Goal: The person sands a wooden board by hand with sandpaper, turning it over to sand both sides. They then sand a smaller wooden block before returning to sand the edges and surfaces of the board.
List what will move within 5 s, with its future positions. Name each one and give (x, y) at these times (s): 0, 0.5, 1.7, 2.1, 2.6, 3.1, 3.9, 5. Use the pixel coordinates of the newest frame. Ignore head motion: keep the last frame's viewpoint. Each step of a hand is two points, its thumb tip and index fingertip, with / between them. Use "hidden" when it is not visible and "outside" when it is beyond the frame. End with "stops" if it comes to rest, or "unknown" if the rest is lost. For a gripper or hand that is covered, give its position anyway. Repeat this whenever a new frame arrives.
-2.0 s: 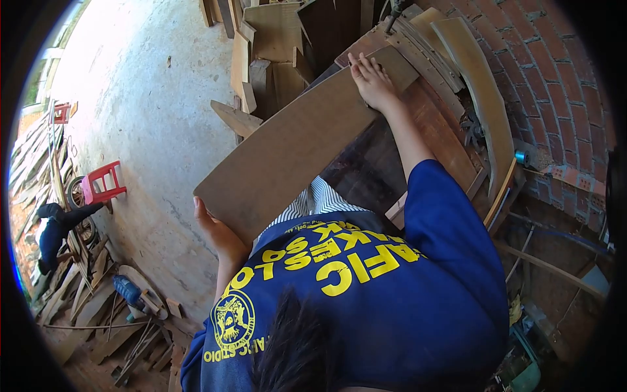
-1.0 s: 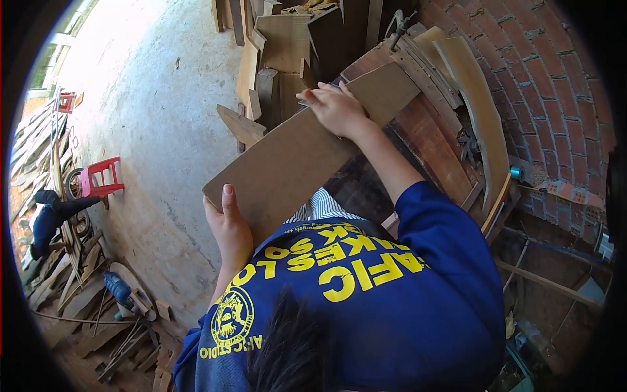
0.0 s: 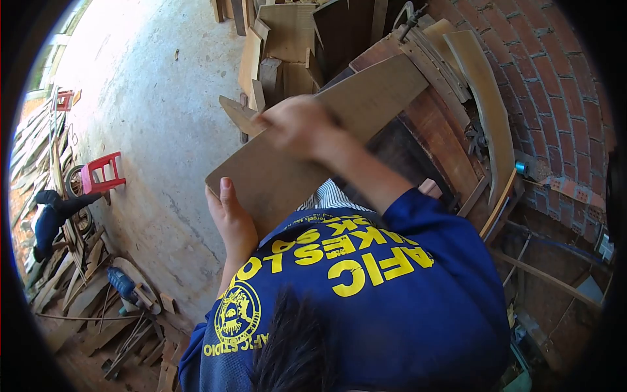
curved wooden board: (309, 165) (320, 135) (305, 140) (300, 136) (312, 134) (322, 146) (346, 105) (346, 83)
dark sandpaper piece: (328, 116) (287, 135) (318, 80) (337, 76) (340, 81) (343, 89) hidden hidden
left hand: (220, 179)/(216, 172) (222, 178)/(220, 166) (219, 170)/(214, 163) (216, 162)/(211, 155) (222, 160)/(217, 156) (232, 154)/(211, 140) (220, 196)/(147, 156) (230, 126)/(183, 98)
right hand: (256, 123)/(269, 127) (223, 168)/(227, 157) (306, 67)/(321, 90) (320, 55)/(332, 78) (354, 64)/(360, 77) (262, 82)/(293, 109) (425, 48)/(407, 70) (433, 32)/(411, 47)

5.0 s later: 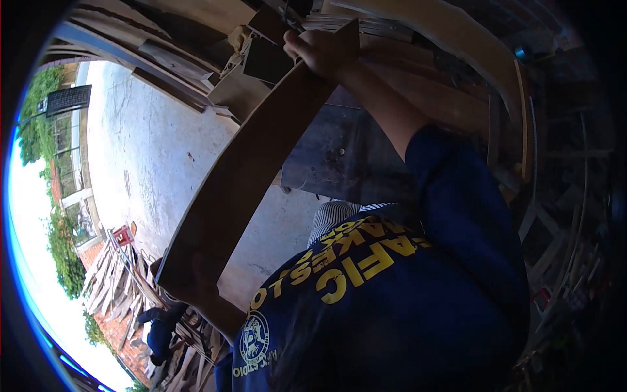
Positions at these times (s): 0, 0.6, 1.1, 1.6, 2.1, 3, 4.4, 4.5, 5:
curved wooden board: (255, 157) (242, 200) (242, 216) (253, 225) (244, 246) (245, 227) (254, 170) (255, 168) (258, 176)
dark sandpaper piece: hidden (320, 54) (312, 73) (272, 134) (260, 157) (245, 154) (303, 69) (301, 59) (291, 80)
left hand: (198, 252)/(168, 253) (234, 262)/(210, 266) (240, 264)/(222, 266) (243, 264)/(230, 263) (222, 288)/(225, 270) (205, 290)/(213, 270) (177, 276)/(181, 251) (175, 274)/(180, 250) (193, 272)/(191, 256)
right hand: (281, 40)/(294, 60) (307, 25)/(323, 52) (295, 49)/(312, 74) (245, 122)/(269, 127) (245, 146)/(267, 145) (246, 169)/(254, 140) (303, 97)/(298, 46) (296, 85)/(302, 45) (303, 109)/(285, 80)

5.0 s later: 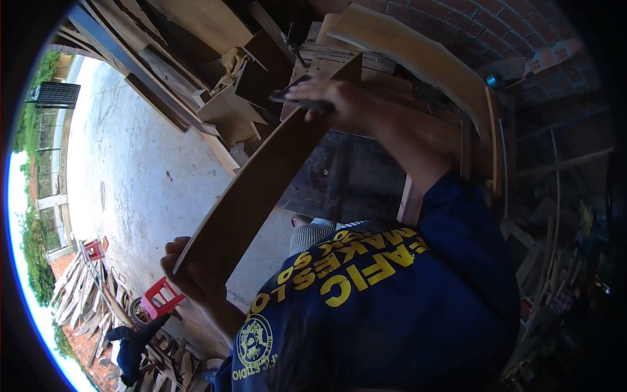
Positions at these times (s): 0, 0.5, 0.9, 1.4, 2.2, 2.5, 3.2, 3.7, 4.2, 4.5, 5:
curved wooden board: (263, 174) (273, 187) (286, 159) (286, 151) (263, 182) (258, 190) (282, 171) (293, 182) (308, 195) (300, 201) (298, 204)
dark sandpaper piece: (296, 95) (335, 84) (217, 188) (226, 179) (308, 87) (258, 134) (345, 61) (358, 59) (371, 99) (346, 125) (352, 132)
left hand: (191, 264)/(186, 251) (205, 283)/(200, 262) (187, 271)/(188, 257) (180, 268)/(184, 255) (186, 256)/(191, 250) (199, 252)/(188, 252) (225, 259)/(202, 269) (246, 262)/(223, 274) (253, 300)/(253, 289) (240, 290)/(242, 285) (245, 277)/(235, 280)
right hand: (303, 122)/(290, 95) (317, 95)/(312, 83) (238, 230)/(218, 206) (247, 210)/(229, 194) (304, 101)/(306, 95) (273, 165)/(251, 142) (334, 68)/(339, 72) (348, 62)/(357, 70) (362, 103)/(376, 108) (341, 144)/(346, 126) (344, 148)/(346, 132)

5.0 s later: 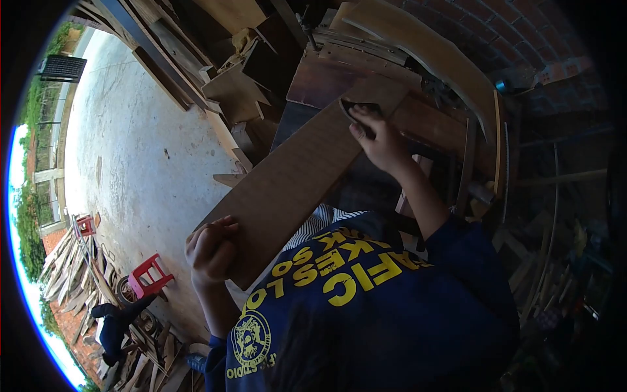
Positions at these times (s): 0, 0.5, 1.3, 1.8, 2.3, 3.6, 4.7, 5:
curved wooden board: (299, 174) (296, 165) (304, 167) (311, 173) (306, 168) (283, 151) (272, 154) (274, 161)
dark sandpaper piece: (361, 111) (368, 103) (360, 109) (341, 124) (380, 95) (312, 95) (283, 96) (316, 82)
left hand: (235, 249)/(224, 251) (213, 227)/(212, 233) (215, 233)/(212, 242) (247, 244)/(233, 246) (227, 246)/(213, 242) (215, 224)/(207, 213) (204, 204)/(200, 206) (218, 216)/(211, 214)
right hand: (351, 126)/(353, 111) (360, 114)/(363, 103) (349, 127)/(348, 108) (336, 168)/(322, 137) (376, 111)/(374, 88) (312, 146)/(302, 109) (282, 121)/(267, 102) (313, 93)/(306, 82)

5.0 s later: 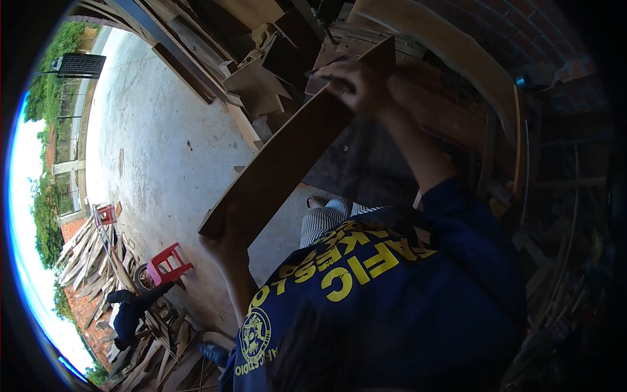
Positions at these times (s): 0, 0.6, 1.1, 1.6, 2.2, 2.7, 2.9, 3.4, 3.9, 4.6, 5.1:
curved wooden board: (289, 152) (325, 109) (278, 163) (294, 151) (318, 153) (304, 142) (323, 147) (294, 134) (324, 109) (210, 209) (226, 146)
dark sandpaper piece: (330, 74) (255, 162) (274, 133) (343, 61) (364, 76) (314, 85) (385, 60) (348, 66) (300, 95) (202, 177) (315, 75)
left hand: (232, 204)/(226, 202) (222, 187)/(215, 181) (219, 192)/(215, 189) (231, 201)/(222, 199) (252, 198)/(246, 197) (237, 217)/(217, 212) (253, 214)/(247, 209) (226, 203)/(209, 203) (229, 189)/(214, 183) (202, 224)/(183, 178) (164, 213)/(197, 179)
right hand: (328, 86)/(320, 75) (241, 177)/(237, 146) (260, 151)/(263, 122) (344, 64)/(342, 65) (370, 65)/(364, 74) (336, 109)/(312, 102) (398, 52)/(381, 61) (356, 63)/(351, 63) (223, 159)/(228, 147) (219, 196)/(212, 177) (316, 70)/(317, 74)

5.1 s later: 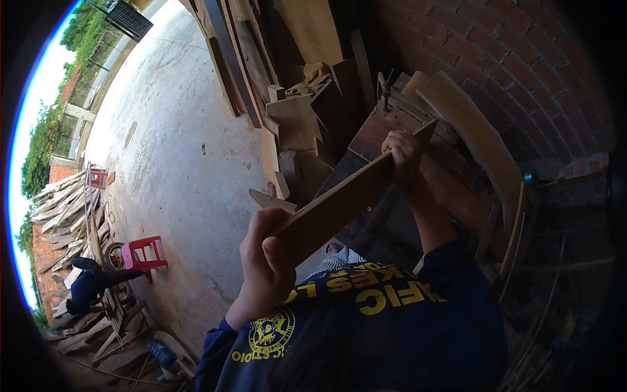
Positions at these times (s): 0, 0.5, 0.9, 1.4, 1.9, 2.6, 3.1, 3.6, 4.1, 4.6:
curved wooden board: (343, 201) (382, 163) (369, 188) (398, 191) (355, 197) (366, 201) (404, 205) (359, 233) (344, 246) (346, 243)
dark sandpaper piece: (388, 150) (374, 148) (425, 130) (376, 183) hidden hidden (391, 201) (473, 166) hidden hidden
left hand: (275, 243)/(287, 213) (246, 226)/(257, 220) (271, 258)/(265, 244) (296, 300)/(286, 242) (245, 253)/(252, 224) (267, 222)/(267, 224) (331, 283)/(304, 270) (300, 289)/(286, 272) (302, 295)/(288, 284) (300, 293)/(285, 285)
right hand: (393, 148)/(388, 149) (333, 178)/(333, 173) (430, 128)/(425, 131) (337, 248)/(332, 230) (410, 130)/(404, 134) (435, 136)/(435, 140) (358, 240)/(355, 234) (484, 161)/(471, 161) (379, 273)/(359, 244) (427, 224)/(416, 205)

